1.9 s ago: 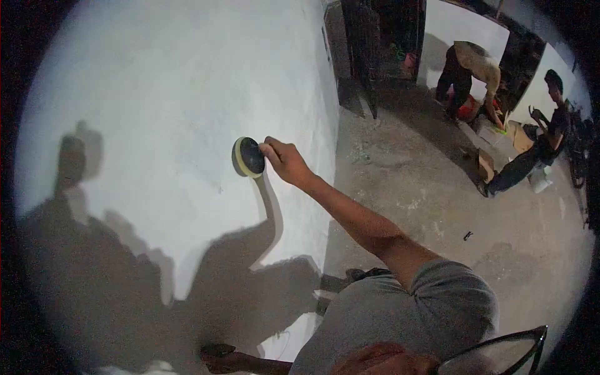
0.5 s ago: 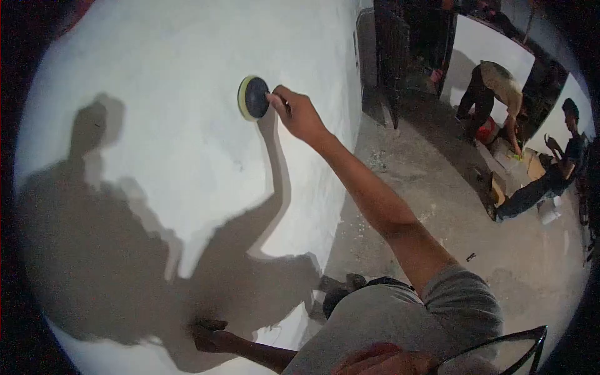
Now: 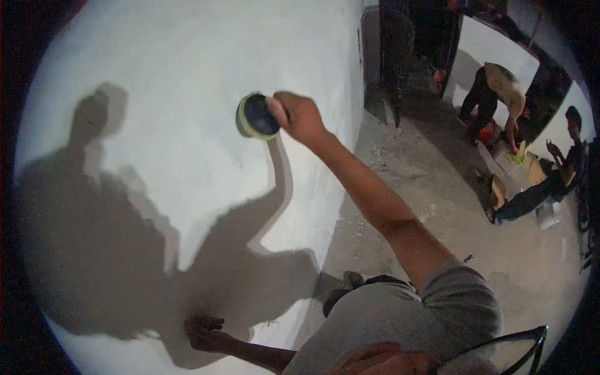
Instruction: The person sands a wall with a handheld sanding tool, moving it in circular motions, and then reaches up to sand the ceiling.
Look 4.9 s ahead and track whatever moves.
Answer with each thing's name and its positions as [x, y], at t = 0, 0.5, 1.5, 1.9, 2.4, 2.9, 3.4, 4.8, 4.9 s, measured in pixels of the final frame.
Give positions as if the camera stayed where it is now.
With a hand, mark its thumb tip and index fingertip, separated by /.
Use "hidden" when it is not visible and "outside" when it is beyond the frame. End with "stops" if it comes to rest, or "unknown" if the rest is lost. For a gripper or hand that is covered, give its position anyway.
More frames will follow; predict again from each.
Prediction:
round black and yellow sanding pad: [259, 116] [286, 98] [273, 78] [266, 72] [248, 112] [247, 143] [258, 148] [286, 101] [277, 128]
left hand: [187, 321]/[206, 320] [190, 330]/[209, 323] [199, 335]/[211, 329] [195, 347]/[215, 338] [185, 339]/[209, 329] [190, 333]/[208, 325] [190, 329]/[209, 320] stops
right hand: [269, 100]/[278, 107] [299, 96]/[309, 102] [289, 73]/[295, 84] [282, 65]/[286, 73] [261, 113]/[272, 117] [259, 146]/[273, 147] [268, 150]/[276, 152] [300, 96]/[300, 108] [290, 125]/[293, 132]

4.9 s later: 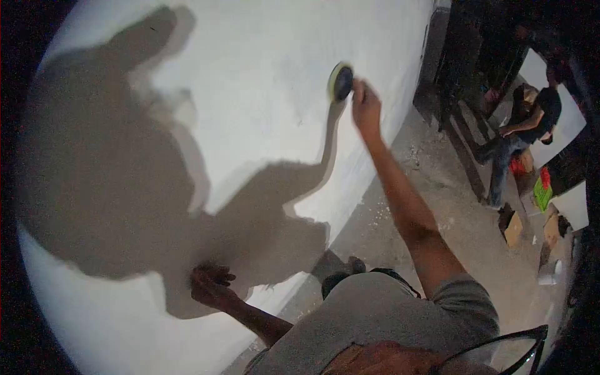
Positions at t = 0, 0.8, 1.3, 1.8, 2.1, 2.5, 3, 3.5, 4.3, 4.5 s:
round black and yellow sanding pad: [341, 82] [357, 75] [343, 94] [335, 111] [351, 74] [343, 88] [306, 131] [246, 232] [248, 113] [201, 171]
left hand: [191, 270]/[214, 270] [197, 268]/[219, 266] [196, 266]/[219, 267] [193, 262]/[218, 261] [193, 262]/[216, 260] [195, 268]/[216, 266] [203, 300]/[221, 291] [280, 326]/[278, 326] [269, 351]/[273, 352] [257, 355]/[260, 355]
right hand: [357, 82]/[356, 91] [371, 77]/[368, 87] [358, 95]/[355, 102] [348, 112]/[348, 121] [366, 73]/[361, 83] [358, 87]/[355, 99] [322, 132]/[322, 143] [263, 240]/[270, 236] [263, 112]/[270, 125] [211, 173]/[225, 177]

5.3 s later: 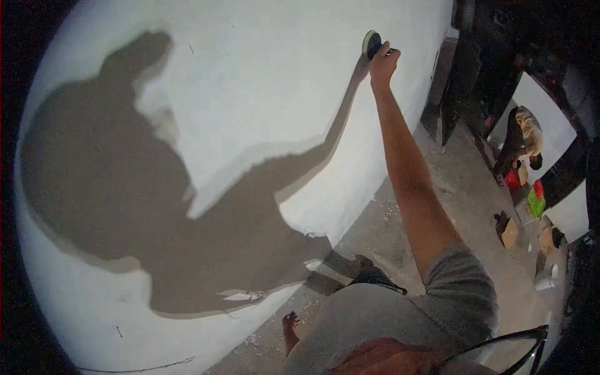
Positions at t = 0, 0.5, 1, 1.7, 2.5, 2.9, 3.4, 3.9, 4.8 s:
round black and yellow sanding pad: [372, 45] [413, 13] [402, 43] [399, 52] [404, 17] [413, 6] [396, 23] [400, 41] [396, 46]
left hand: [293, 311]/[294, 312] [318, 317]/[320, 319] [303, 319]/[305, 318] [303, 312]/[309, 309] [319, 298]/[321, 295] [322, 293]/[325, 291] [311, 304]/[313, 302] [314, 319]/[314, 314] [319, 301]/[320, 300]
right hand: [384, 42]/[386, 50] [415, 9]/[425, 21] [407, 39]/[414, 50] [405, 47]/[413, 59] [407, 13]/[414, 23] [415, 2]/[422, 13] [400, 18]/[407, 30] [404, 37]/[412, 49] [400, 42]/[403, 55]

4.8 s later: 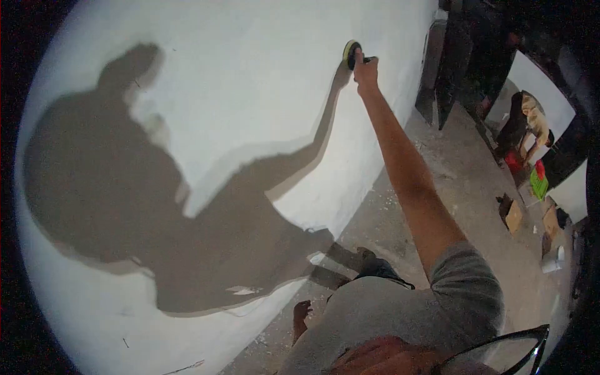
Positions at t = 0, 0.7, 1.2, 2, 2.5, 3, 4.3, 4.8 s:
round black and yellow sanding pad: [352, 55] [334, 92] [345, 53] [311, 81] [297, 116] [296, 150] [299, 135] [283, 126]
left hand: [307, 301]/[309, 300] [303, 308]/[306, 308] [307, 314]/[308, 308] [291, 303]/[292, 302] [304, 291]/[303, 289] [325, 198]/[316, 176] [312, 136]/[305, 113] [295, 128]/[281, 102]
right hand: [355, 51]/[363, 63] [336, 89]/[349, 97] [347, 49]/[362, 57] [315, 80]/[329, 88] [299, 121]/[314, 117] [318, 167]/[311, 143] [413, 182]/[410, 182] [415, 197]/[413, 196]

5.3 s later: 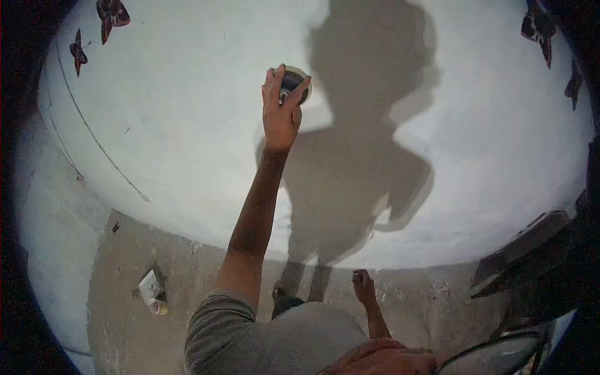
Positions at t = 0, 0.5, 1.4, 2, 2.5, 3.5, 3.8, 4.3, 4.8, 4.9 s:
round black and yellow sanding pad: [292, 85] [308, 85] [309, 66] [297, 55] [281, 33] outside [404, 33] [433, 40] [408, 35] [411, 60]
left hand: [291, 97]/[309, 83] [314, 93]/[323, 85] [319, 77]/[323, 61] [308, 66]/[307, 50] [290, 54]/[302, 45] outside [412, 45]/[429, 39] [443, 53]/[447, 36] [423, 46]/[419, 30] [423, 71]/[421, 54]
right hand: [356, 272]/[357, 272] [358, 245]/[361, 245] [361, 245]/[363, 243] [352, 233]/[354, 231] [301, 236]/[305, 233] [355, 272]/[358, 272] [407, 291]/[410, 290] [440, 290]/[440, 289] [433, 281]/[434, 281] [432, 282]/[433, 282]

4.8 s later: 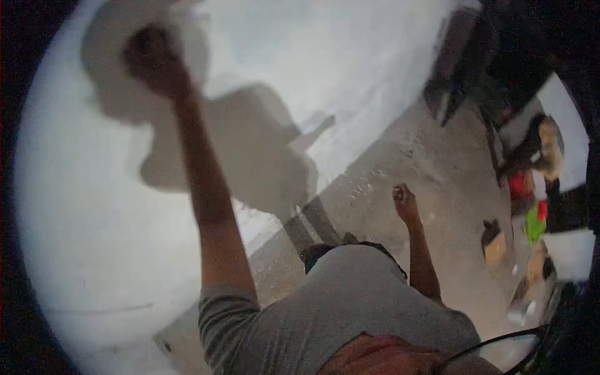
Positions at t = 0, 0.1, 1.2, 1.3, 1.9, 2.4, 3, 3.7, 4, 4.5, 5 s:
round black and yellow sanding pad: [147, 45] [162, 60] [221, 0] [241, 58] [218, 73] [204, 48] [211, 74] [234, 67] [166, 110] [145, 158] [147, 166]
left hand: [166, 38]/[153, 30] [179, 56]/[166, 46] [241, 11]/outside [254, 62]/[256, 51] [227, 74]/[229, 62] [217, 54]/[221, 39] [218, 75]/[211, 65] [245, 70]/[245, 56] [182, 109]/[169, 97] [150, 151]/[140, 148] [162, 157]/[146, 155]
right hand: [394, 192]/[396, 189] [393, 194]/[396, 191] [416, 202]/[418, 200] [413, 206]/[415, 203] [401, 216]/[404, 215] [407, 217]/[409, 214] [403, 223]/[405, 221] [411, 222]/[412, 220] [409, 230]/[410, 228] [395, 225]/[398, 223] [389, 232]/[391, 230]

